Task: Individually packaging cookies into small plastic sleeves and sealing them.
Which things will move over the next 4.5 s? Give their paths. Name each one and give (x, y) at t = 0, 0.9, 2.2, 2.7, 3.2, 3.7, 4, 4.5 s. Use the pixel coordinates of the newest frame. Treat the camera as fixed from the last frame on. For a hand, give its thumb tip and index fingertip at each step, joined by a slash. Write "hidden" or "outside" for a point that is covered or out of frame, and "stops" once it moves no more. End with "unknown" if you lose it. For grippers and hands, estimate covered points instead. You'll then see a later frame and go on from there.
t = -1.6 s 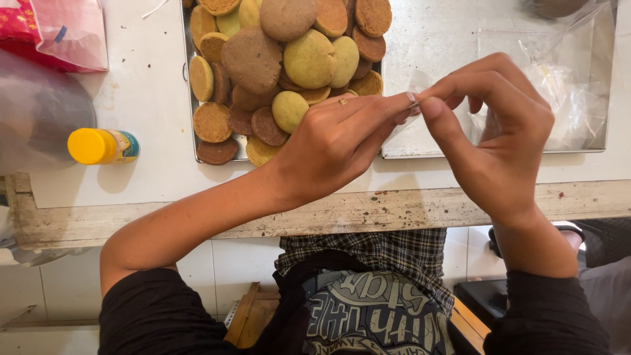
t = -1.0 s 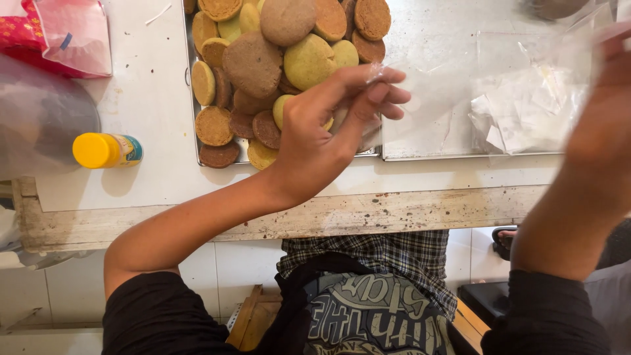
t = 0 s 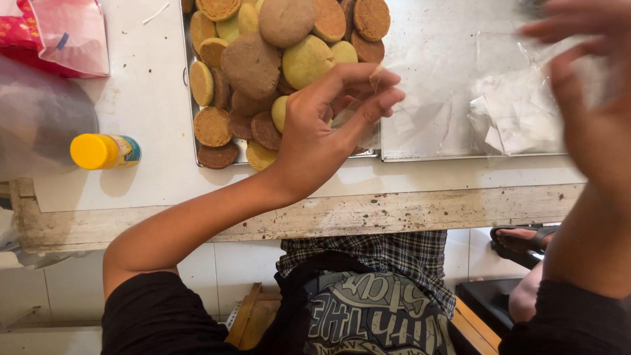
brown round cookie: (287, 19) (287, 19) (278, 23) (374, 43) (488, 67) (429, 109) (399, 114) (384, 105)
clear plastic sleeve: (363, 106) (430, 104) (442, 142) (440, 136) (417, 125) (392, 124) (390, 120) (376, 93)
left hand: (394, 103)/(393, 84) (407, 129)/(405, 108) (418, 166)/(404, 154) (412, 160)/(407, 139) (409, 147)/(393, 115) (409, 146)/(413, 107) (408, 139)/(409, 102) (402, 125)/(396, 88)
right hand: (513, 81)/(526, 25) (453, 63)/(467, 67) (285, 26)/(346, 21) (354, 8)/(415, 20) (492, 76)/(534, 31) (443, 120)/(482, 49) (420, 101)/(427, 88) (379, 289)/(383, 319)

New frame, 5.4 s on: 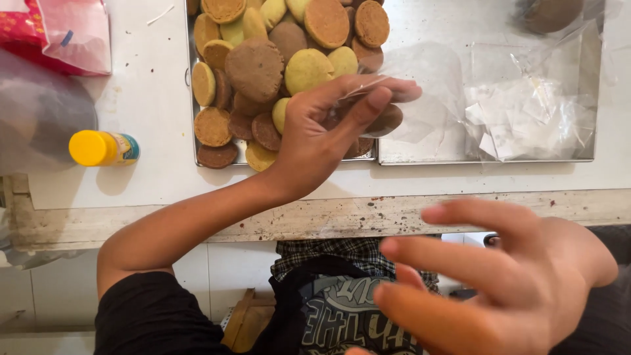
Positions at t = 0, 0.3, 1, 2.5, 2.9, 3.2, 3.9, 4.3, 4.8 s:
brown round cookie: (377, 116) (378, 111) (391, 96) (422, 68) (420, 85) (405, 92) (401, 92) (397, 73) (398, 98)
clear plastic sleeve: (380, 104) (376, 96) (409, 85) (435, 62) (427, 69) (414, 75) (405, 82) (397, 75) (414, 78)
left hand: (383, 101)/(405, 86) (372, 92)/(395, 64) (393, 94)/(390, 52) (381, 76)/(391, 58) (392, 88)/(383, 68) (385, 79)/(384, 78) (376, 70)/(387, 64) (356, 53)/(370, 49) (376, 70)/(389, 70)
right hand: (406, 275)/(387, 291) (478, 100)/outside (437, 63)/(431, 68) (516, 26)/(517, 40) (497, 37)/(494, 51) (477, 50)/(481, 60) (432, 77)/(443, 65) (437, 71)/(448, 78) (435, 62)/(434, 66)

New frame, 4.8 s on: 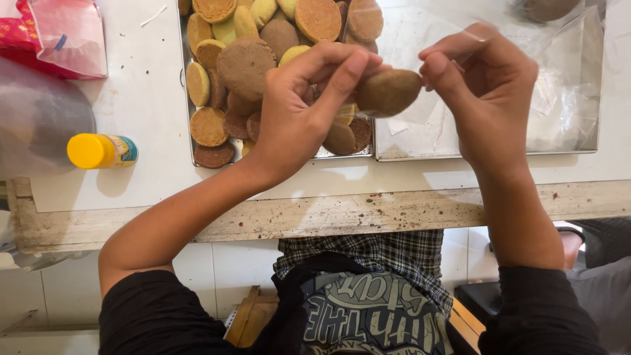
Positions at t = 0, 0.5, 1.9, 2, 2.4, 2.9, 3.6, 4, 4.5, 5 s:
brown round cookie: (388, 92) (386, 79) (384, 82) (385, 84) (382, 86) (379, 89) (384, 91) (388, 95) stops
clear plastic sleeve: (404, 71) (412, 61) (399, 73) (400, 75) (397, 76) (396, 81) (397, 79) (403, 88) (401, 86) (397, 81)
left hand: (363, 64)/(377, 63) (358, 57)/(371, 25) (366, 64)/(360, 50) (359, 60)/(341, 44) (350, 57)/(365, 56) (348, 59)/(371, 56) (370, 70)/(343, 28) (371, 82)/(353, 46) (373, 76)/(382, 69) (354, 62)/(381, 64)
right hand: (427, 54)/(427, 59) (445, 44)/(468, 39) (444, 49)/(439, 81) (446, 47)/(442, 80) (453, 55)/(439, 79) (442, 84)/(431, 51) (428, 65)/(434, 70) (386, 96)/(410, 76) (424, 70)/(411, 67) (467, 55)/(424, 63)

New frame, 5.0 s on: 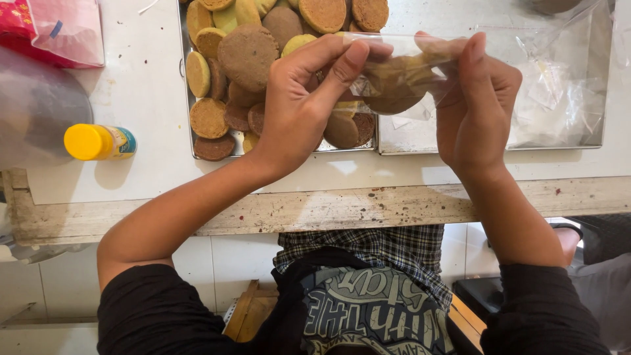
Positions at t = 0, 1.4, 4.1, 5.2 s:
brown round cookie: (396, 84) (416, 55) hidden hidden
clear plastic sleeve: (404, 71) (419, 51) hidden hidden
clear bag of white paper pieces: (554, 99) (554, 99) (554, 99) (534, 98)
left hand: (361, 50)/(388, 53) (375, 58)/(364, 46) (382, 101)/(381, 65) (387, 110)/(391, 79)
right hand: (477, 45)/(431, 53) (452, 51)/(439, 47) unknown

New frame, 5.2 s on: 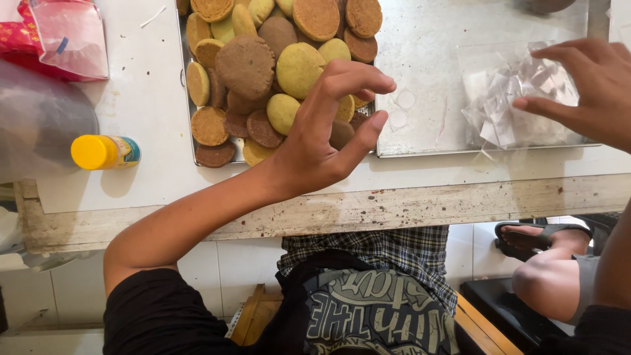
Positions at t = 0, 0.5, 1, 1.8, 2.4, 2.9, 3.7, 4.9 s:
clear plastic sleeve: hidden hidden hidden (431, 102) (413, 109) (391, 84) (389, 91) (396, 100)
clear bag of white paper pieces: (523, 103) (523, 104) (550, 106) stops
left hand: (381, 116)/(383, 86) (382, 115)/(386, 86) (389, 122)/(390, 85) (380, 91)/(392, 77) (398, 120)/(400, 80) (373, 92)/(363, 47) (373, 77)/(371, 69) (351, 54)/(371, 53)
right hand: (518, 103)/(537, 52) (530, 85)/(543, 60) (620, 24)/(594, 19) (465, 78)/(490, 65) (405, 99)/(437, 82) (404, 79)/(428, 78) (384, 75)/(394, 76) (423, 58)/(404, 85)

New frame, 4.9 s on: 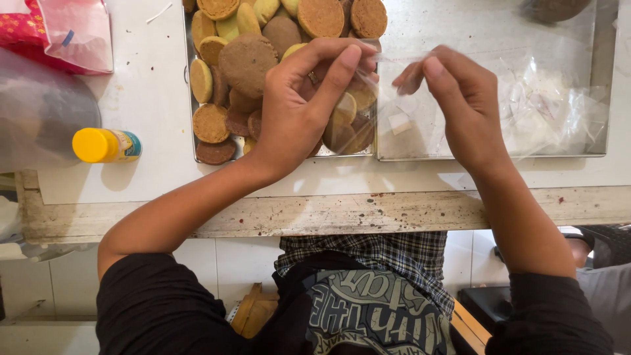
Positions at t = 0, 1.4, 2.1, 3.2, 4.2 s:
clear plastic sleeve: (396, 104) (386, 114) (384, 120) (382, 121) (381, 127)
left hand: (353, 55)/(373, 55) (375, 94)/(398, 95) (386, 110)/(404, 83) (377, 109)/(394, 93) (378, 109)/(395, 99)
right hand: (425, 62)/(406, 89) (385, 76)/(390, 83) (396, 87)/(400, 85) (398, 85)/(394, 81) (419, 79)/(413, 85)

